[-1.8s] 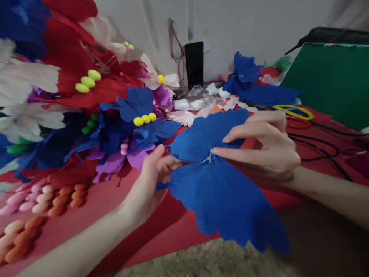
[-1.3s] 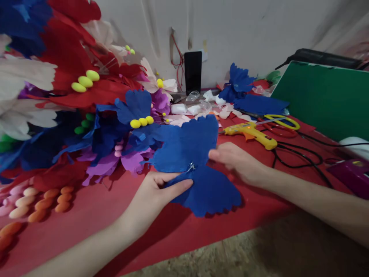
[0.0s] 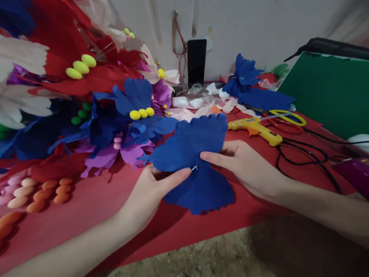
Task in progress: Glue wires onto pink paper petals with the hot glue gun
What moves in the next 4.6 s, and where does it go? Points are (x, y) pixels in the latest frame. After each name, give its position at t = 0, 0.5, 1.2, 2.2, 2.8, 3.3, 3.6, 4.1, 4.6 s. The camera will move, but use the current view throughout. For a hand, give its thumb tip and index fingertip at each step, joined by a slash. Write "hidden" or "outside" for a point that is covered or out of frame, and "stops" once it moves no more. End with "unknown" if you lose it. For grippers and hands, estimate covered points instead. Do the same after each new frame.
blue paper butterfly: (195, 163) (193, 171) (197, 167) (195, 169) (196, 168) (194, 172) (194, 170) (196, 162) (197, 172)
left hand: (193, 168)/(194, 158) (194, 175)/(192, 159) (193, 169)/(198, 169) (191, 173)/(195, 169) (193, 172)/(198, 169) (194, 176)/(195, 170) (194, 175)/(196, 164) (188, 166)/(179, 195) (183, 161)/(184, 171)
right hand: (194, 158)/(198, 164) (191, 183)/(191, 172) (194, 174)/(193, 167) (190, 179)/(193, 172) (190, 169)/(197, 174) (193, 180)/(196, 176) (193, 181)/(196, 176) (193, 167)/(193, 165) (192, 184)/(186, 159)

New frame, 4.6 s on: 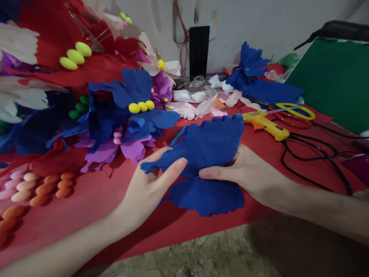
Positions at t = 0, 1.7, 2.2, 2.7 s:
blue paper butterfly: (199, 168) (202, 144) (209, 139) (205, 147)
right hand: (194, 179)/(188, 153) (231, 146)/(230, 155) (233, 148)/(232, 157) (210, 163)/(217, 168)

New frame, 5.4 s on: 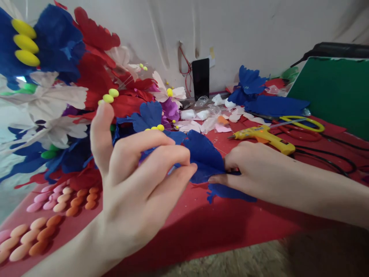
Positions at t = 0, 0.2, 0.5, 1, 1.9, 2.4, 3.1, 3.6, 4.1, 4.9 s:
blue paper butterfly: (208, 168) (208, 170) (206, 168) (205, 161) (201, 161) (208, 156) (212, 149) (211, 151) (215, 156) (217, 171)
right hand: (212, 176)/(235, 187) (211, 183)/(239, 192) (210, 177)/(236, 186) (209, 170)/(230, 180) (208, 171)/(214, 178) (212, 167)/(223, 175) (206, 159)/(224, 164) (207, 155)/(227, 165) (207, 154)/(240, 160) (201, 170)/(227, 178)

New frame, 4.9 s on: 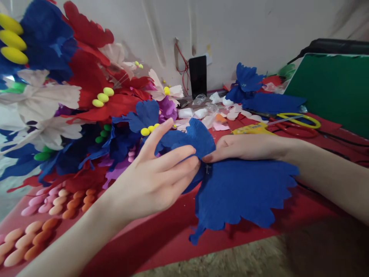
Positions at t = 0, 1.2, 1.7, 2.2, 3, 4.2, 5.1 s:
blue paper butterfly: (214, 169) (219, 158) (220, 160) (201, 151) (204, 132) (213, 129) (225, 120)
left hand: (193, 164)/(195, 177) (182, 157)/(188, 166) (191, 162)/(192, 170) (185, 157)/(194, 157) (176, 143)/(179, 150) (187, 154)/(192, 150) (169, 148)/(170, 157)
right hand: (198, 169)/(225, 176) (204, 143)/(220, 151) (209, 154)/(206, 156) (213, 148)/(210, 148) (206, 138)/(214, 132) (214, 136)/(216, 126) unknown

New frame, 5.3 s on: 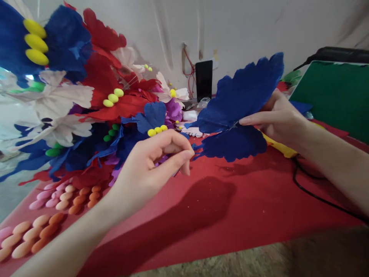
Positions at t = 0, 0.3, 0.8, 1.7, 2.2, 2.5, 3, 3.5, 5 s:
blue paper butterfly: (235, 122) (232, 118) (225, 139) (219, 153) (219, 154) (219, 155) (219, 155) (219, 156) (217, 153)
left hand: (188, 151)/(191, 160) (181, 149)/(175, 166) (175, 142)/(184, 136) (208, 177)/(222, 189) (211, 180)/(219, 186) (210, 178)/(221, 186) (212, 179)/(222, 190) (216, 186)/(225, 196) (203, 166)/(207, 175)
right hand: (236, 123)/(233, 101) (234, 122)/(233, 115) (228, 139)/(224, 144) (227, 144)/(224, 154) (226, 145)/(223, 154) (224, 144)/(225, 153) (223, 144)/(223, 154) (223, 144)/(225, 154) (222, 147)/(229, 156)

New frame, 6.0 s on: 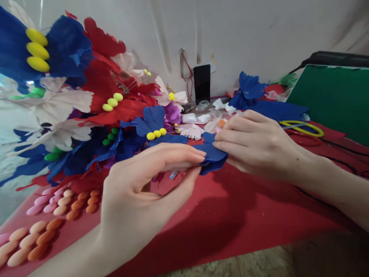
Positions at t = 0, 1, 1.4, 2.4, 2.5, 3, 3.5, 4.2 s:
blue paper butterfly: (212, 152) (211, 162) (209, 166) (206, 165) (209, 164) (207, 165) (208, 176) (205, 177)
right hand: (216, 147)/(224, 155) (214, 154)/(223, 163) (215, 155)/(223, 164) (214, 154)/(213, 159) (214, 150)/(214, 156) (209, 161)/(221, 174) (211, 168)/(222, 182) (210, 172)/(218, 179)

